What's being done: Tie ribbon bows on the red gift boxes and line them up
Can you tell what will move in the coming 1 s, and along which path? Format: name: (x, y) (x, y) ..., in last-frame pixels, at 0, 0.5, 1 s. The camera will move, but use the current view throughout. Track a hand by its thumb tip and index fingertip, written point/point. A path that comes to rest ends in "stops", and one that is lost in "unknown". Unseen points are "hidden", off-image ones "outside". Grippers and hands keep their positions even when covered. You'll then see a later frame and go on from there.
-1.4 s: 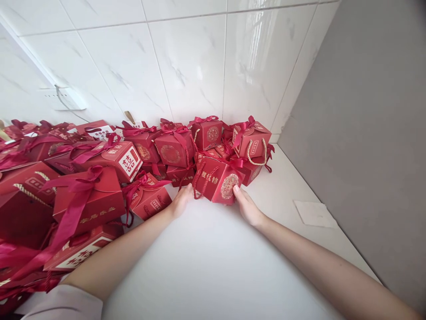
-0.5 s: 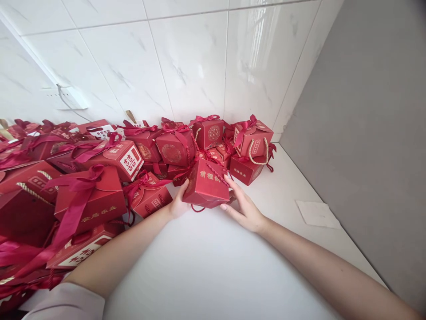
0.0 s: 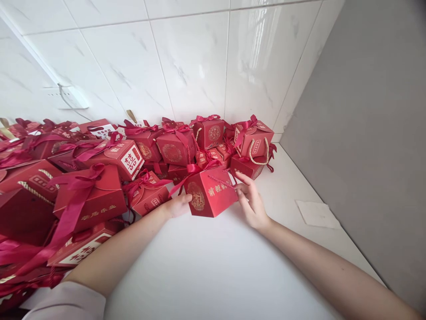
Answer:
red gift box with round gold emblem, ribbon and red cord handles: (210, 191) (217, 196) (178, 265)
left hand: (192, 198)/(207, 195) (212, 220)/(210, 183) (135, 264)/(148, 229)
right hand: (239, 191)/(236, 175) (239, 179)/(234, 179) (235, 185)/(229, 192)

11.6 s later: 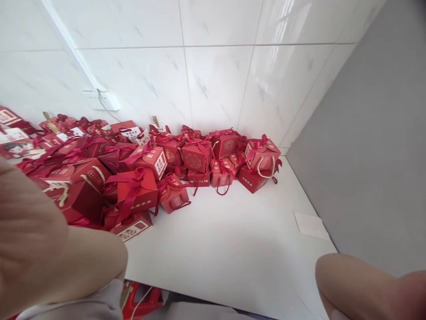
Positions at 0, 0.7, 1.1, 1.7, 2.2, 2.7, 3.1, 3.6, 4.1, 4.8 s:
red gift box with gold lettering and satin bow: (137, 190) (137, 189) (177, 198) (220, 217) (220, 215) (222, 217) (222, 219) (218, 216) (221, 220) (230, 232)

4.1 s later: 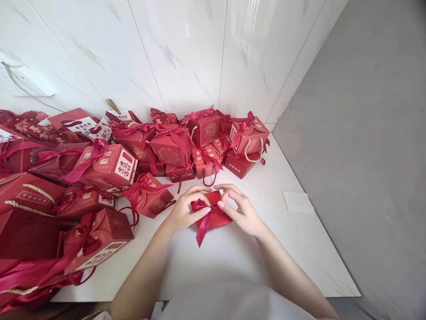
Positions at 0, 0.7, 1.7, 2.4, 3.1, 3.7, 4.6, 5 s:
red gift box with gold lettering and satin bow: (211, 212) (221, 218) (223, 218) (221, 217) (217, 211) (218, 209) (219, 213) (214, 207)
left hand: (209, 208)/(210, 208) (218, 216)/(219, 217) (216, 217)/(218, 217) (208, 206)/(202, 214) (203, 201)/(193, 214) (204, 200)/(198, 205) (215, 211)/(216, 212) (210, 203)/(210, 204)
right hand: (219, 204)/(223, 209) (224, 204)/(230, 213) (222, 203)/(232, 215) (228, 207)/(237, 219) (225, 203)/(234, 213) (231, 194)/(234, 205) (225, 196)/(232, 208) (232, 193)/(228, 195)

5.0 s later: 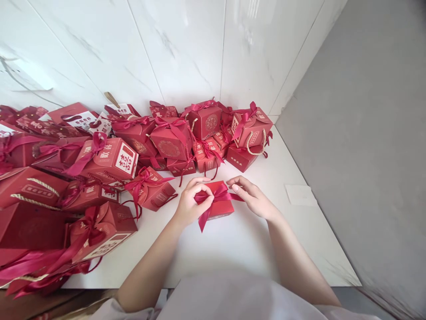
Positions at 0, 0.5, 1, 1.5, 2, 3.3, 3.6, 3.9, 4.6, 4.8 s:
red gift box with gold lettering and satin bow: (215, 200) (212, 199) (214, 200) (214, 198) (214, 198) (213, 206) (215, 209) (213, 207) (213, 204) (212, 200)
left hand: (210, 195)/(211, 197) (208, 193)/(207, 194) (211, 195)/(209, 194) (201, 190)/(199, 192) (200, 185)/(196, 197) (202, 225)/(189, 234) (198, 216)/(186, 220) (201, 205)/(202, 199) (201, 189)/(207, 194) (197, 184)/(201, 193)
right hand: (233, 185)/(229, 188) (232, 211)/(240, 215) (226, 238)/(230, 240) (230, 188)/(226, 178) (226, 191)/(229, 202) (223, 193)/(227, 205) (226, 188)/(225, 195) (227, 200)/(226, 195) (196, 242)/(199, 240) (199, 233)/(193, 230)

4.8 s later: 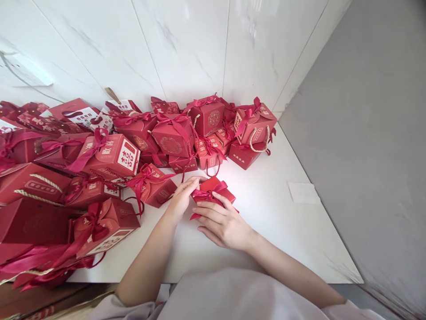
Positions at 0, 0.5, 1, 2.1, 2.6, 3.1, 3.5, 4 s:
red gift box with gold lettering and satin bow: (214, 197) (208, 202) (211, 203) (210, 205) (210, 203) (218, 195) (211, 188) (214, 188)
left hand: (199, 181)/(203, 190) (196, 178)/(191, 196) (205, 198)/(199, 204) (205, 200)/(201, 207) (204, 199)/(196, 200) (199, 202)/(196, 172) (205, 208)/(210, 180) (208, 198)/(202, 167)
right hand: (201, 229)/(195, 227) (216, 218)/(217, 224) (231, 202)/(229, 194) (228, 197)/(224, 192) (223, 190)/(220, 181) (233, 202)/(225, 189) (222, 209)/(228, 170) (224, 198)/(229, 166)

